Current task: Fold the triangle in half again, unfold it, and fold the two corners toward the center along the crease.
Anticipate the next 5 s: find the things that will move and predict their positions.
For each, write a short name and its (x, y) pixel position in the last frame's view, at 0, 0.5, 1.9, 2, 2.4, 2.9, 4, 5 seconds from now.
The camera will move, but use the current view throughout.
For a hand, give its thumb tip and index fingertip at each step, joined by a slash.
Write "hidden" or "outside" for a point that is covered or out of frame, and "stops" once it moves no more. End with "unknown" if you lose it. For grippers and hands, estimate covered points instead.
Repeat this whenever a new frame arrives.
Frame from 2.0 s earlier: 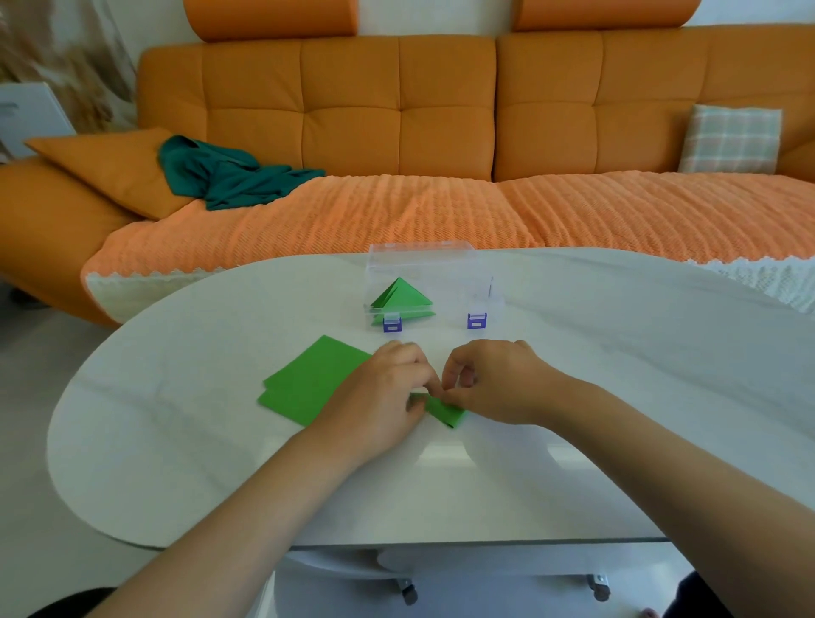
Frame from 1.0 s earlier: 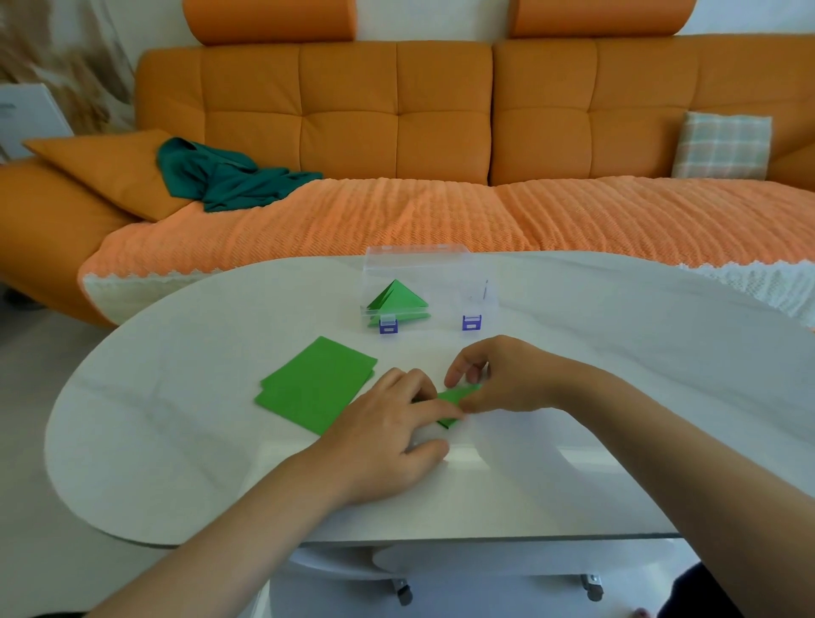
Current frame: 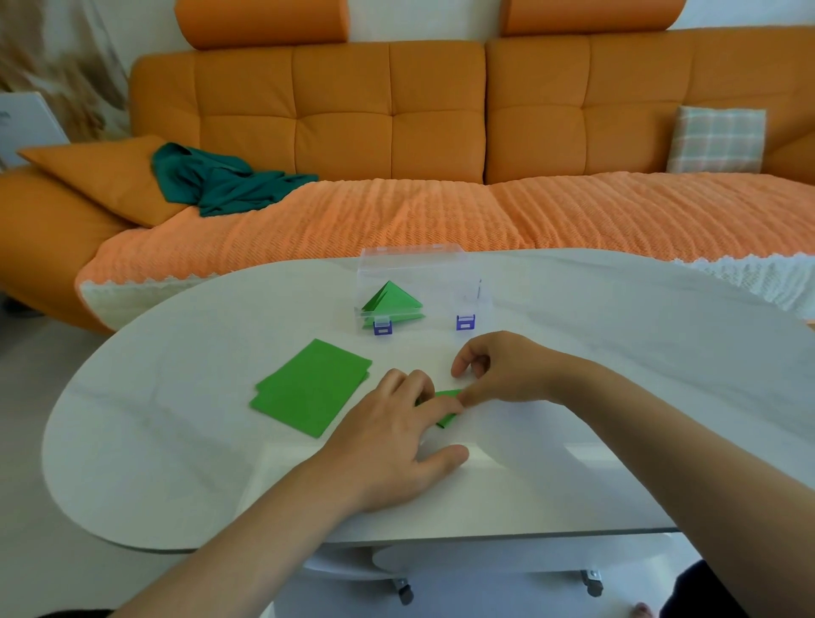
folded green paper triangle: (447, 401) (442, 405) (436, 396) (434, 389) (426, 387) (423, 398) (412, 393) (423, 389)
left hand: (466, 445)/(465, 400) (441, 458)/(448, 433) (427, 395)/(426, 406) (421, 387)/(424, 400) (408, 370)/(417, 379) (415, 369)/(421, 382) (411, 370)/(417, 379) (408, 369)/(418, 383)
right hand: (453, 400)/(454, 378) (454, 400)/(453, 377) (442, 398)/(438, 394) (439, 385)/(437, 386) (437, 369)/(435, 375) (426, 367)/(427, 375) (423, 360)/(426, 373) (422, 358)/(421, 369)

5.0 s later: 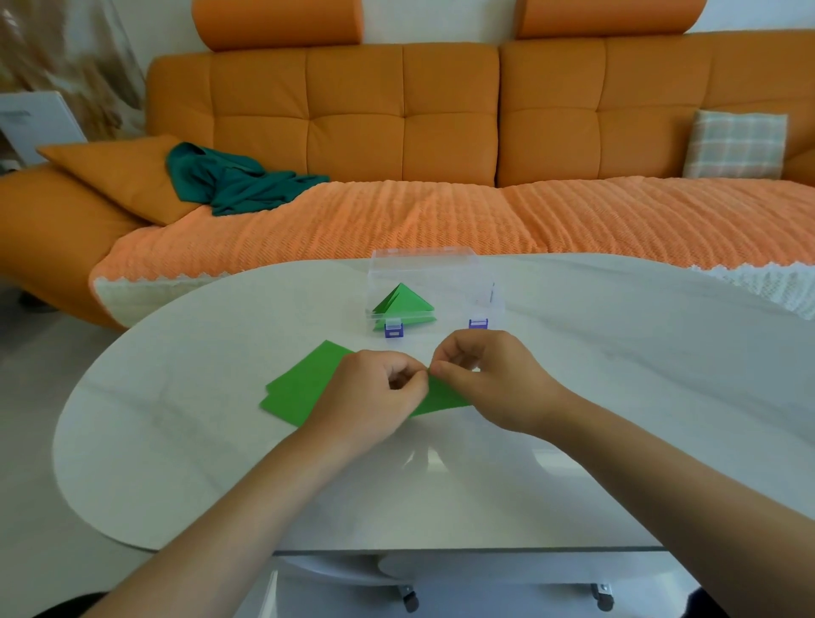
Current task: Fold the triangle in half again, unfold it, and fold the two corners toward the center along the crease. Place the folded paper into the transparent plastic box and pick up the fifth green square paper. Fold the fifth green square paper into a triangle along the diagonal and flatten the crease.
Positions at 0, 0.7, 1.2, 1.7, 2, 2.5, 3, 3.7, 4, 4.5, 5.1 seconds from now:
folded green paper triangle: (437, 395) (421, 346) (414, 295) (399, 304) stops
green square paper sheet: (311, 381) (311, 381) (311, 381) (311, 381) (311, 381) (311, 381) (345, 382) (349, 379) (353, 371) (350, 373) (429, 377)
left hand: (421, 374)/(431, 388) (395, 339)/(400, 347) (357, 315)/(356, 298) (370, 325)/(362, 316) (367, 326)/(362, 313) (344, 345)/(341, 314) (321, 424)/(319, 364) (319, 398)/(323, 365) (312, 382)/(317, 360) (320, 404)/(323, 400) (408, 377)/(417, 364)
right hand: (436, 363)/(435, 374) (426, 331)/(424, 333) (425, 287)/(427, 286) (403, 309)/(411, 306) (400, 308)/(415, 305) (392, 286)/(394, 289) (318, 430)/(308, 377) (332, 387)/(328, 365) (351, 388)/(337, 369) (335, 410)/(341, 396) (465, 341)/(470, 370)

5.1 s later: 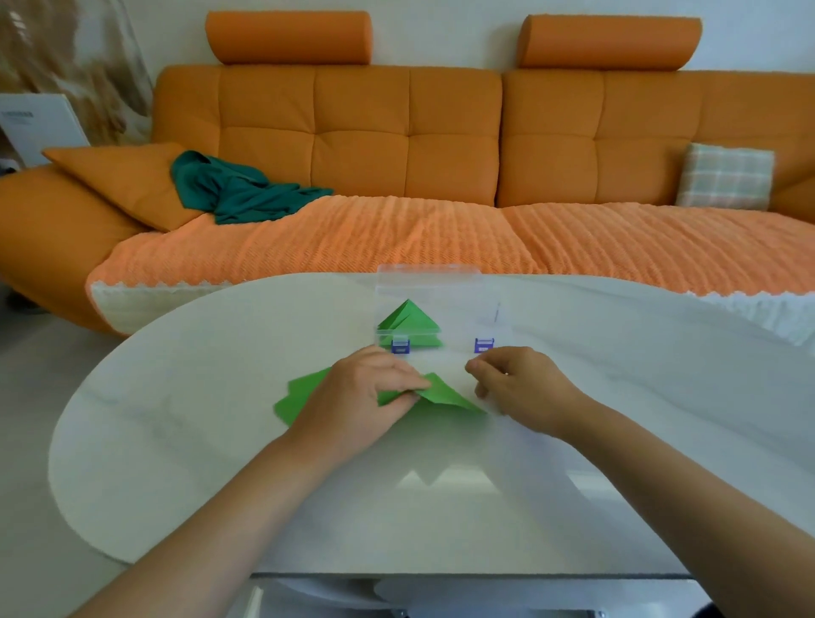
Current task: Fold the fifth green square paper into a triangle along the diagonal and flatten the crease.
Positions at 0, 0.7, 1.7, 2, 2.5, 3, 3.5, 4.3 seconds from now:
green square paper sheet: (433, 394) (473, 399) (454, 390) (451, 387) (448, 382) (460, 403) (450, 414) (461, 418)
left hand: (418, 395)/(428, 382) (457, 399)/(459, 406) (440, 373)/(447, 358) (440, 368)/(446, 349) (436, 363)/(443, 342) (440, 384)/(452, 374) (455, 418)/(461, 406) (465, 450)/(466, 414)
right hand: (474, 360)/(479, 389) (472, 378)/(462, 371) (456, 375)/(454, 373) (462, 364)/(443, 354) (462, 363)/(434, 352) (456, 377)/(457, 387) (453, 385)/(453, 397) (479, 400)/(443, 397)

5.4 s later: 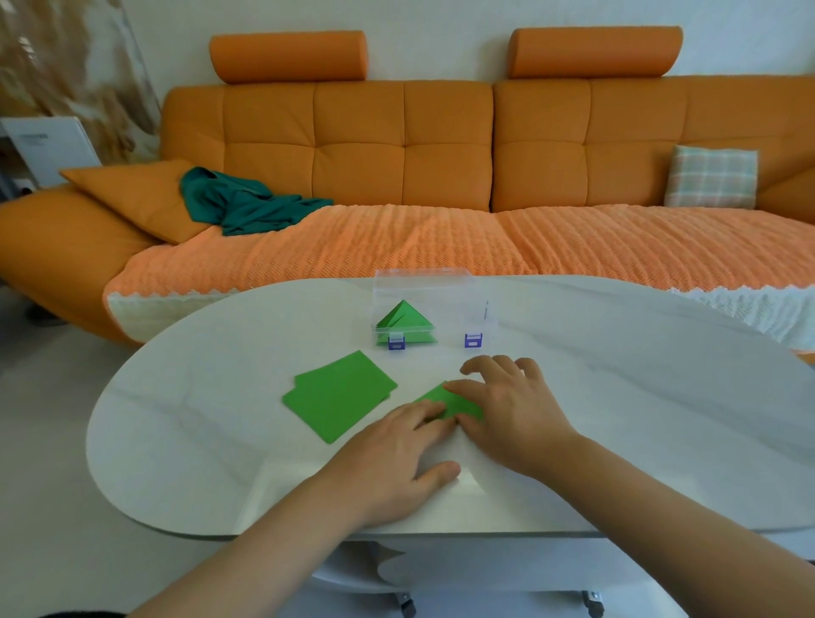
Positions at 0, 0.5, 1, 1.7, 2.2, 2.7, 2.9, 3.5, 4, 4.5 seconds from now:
green square paper sheet: (447, 401) (446, 403) (436, 410) (428, 406) (440, 412) (439, 412) (436, 408) (441, 392) (417, 380) (428, 380)
left hand: (458, 462)/(459, 408) (453, 458)/(455, 409) (407, 443)/(401, 401) (446, 453)/(441, 409) (448, 455)/(447, 418) (432, 426)/(439, 401) (426, 416)/(434, 406) (432, 392)/(436, 392) (405, 370)/(408, 377) (414, 371)/(419, 368)
right hand: (462, 414)/(450, 393) (475, 442)/(468, 447) (477, 442)/(468, 447) (457, 447)/(445, 440) (492, 422)/(490, 427) (452, 428)/(441, 405) (445, 418)/(442, 408) (449, 384)/(446, 393) (472, 373)/(471, 381) (448, 374)/(444, 376)

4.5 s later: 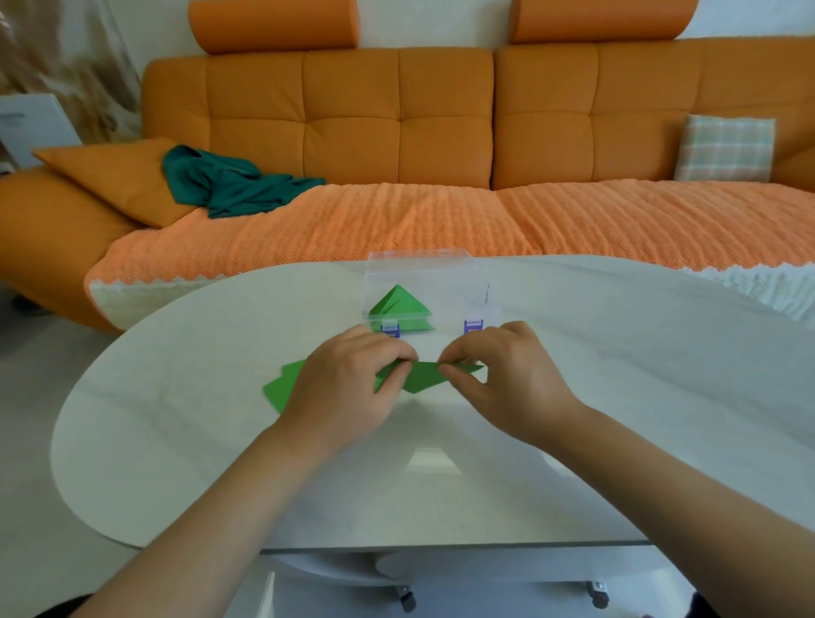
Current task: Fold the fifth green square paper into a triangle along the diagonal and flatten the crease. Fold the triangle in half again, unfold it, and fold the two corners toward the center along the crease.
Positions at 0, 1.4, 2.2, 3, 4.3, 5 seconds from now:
green square paper sheet: (423, 375) (428, 387) (415, 361) (428, 370) (448, 394) (443, 414)
left hand: (407, 365)/(413, 361) (417, 369)/(425, 369) (418, 378)/(421, 369) (420, 362)/(432, 369) (420, 387)/(426, 372) (418, 404)/(424, 403)
right hand: (445, 367)/(441, 370) (445, 356)/(439, 334) (436, 379)/(435, 370) (438, 370)/(445, 361) (454, 383)/(450, 386) (446, 395)/(443, 396)

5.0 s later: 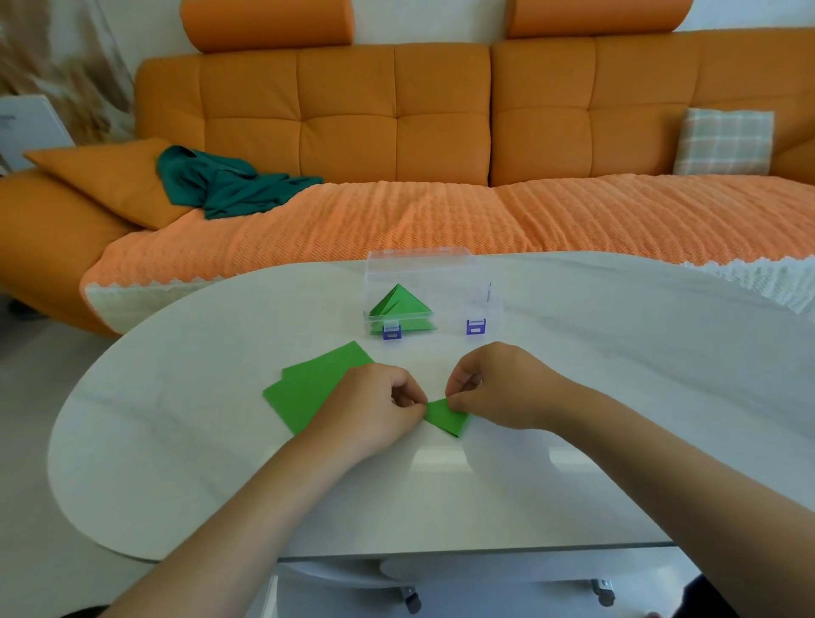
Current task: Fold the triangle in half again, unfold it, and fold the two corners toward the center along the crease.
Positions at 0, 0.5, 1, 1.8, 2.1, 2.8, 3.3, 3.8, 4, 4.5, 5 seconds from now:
green square paper sheet: (447, 415) (453, 421) (462, 411) (465, 412) (462, 411) (462, 408) (460, 409) (447, 409) (453, 405) (446, 393) (448, 402)
left hand: (422, 405)/(428, 405) (422, 416)/(454, 417) (445, 446)/(463, 426) (460, 458)/(475, 425) (469, 459)/(476, 420) (471, 463)/(477, 418) (475, 463)/(479, 425) (455, 430)/(453, 399) (451, 411)/(455, 406) (439, 372)/(446, 378) (444, 371)/(449, 381)
right hand: (450, 396)/(447, 397) (448, 404)/(445, 401) (453, 414)/(450, 398) (489, 390)/(473, 385) (472, 401)/(467, 389) (465, 413)/(466, 389) (488, 378)/(476, 379) (482, 386)/(465, 380) (464, 417)/(457, 402) (463, 371)/(465, 381) (456, 372)/(458, 382)

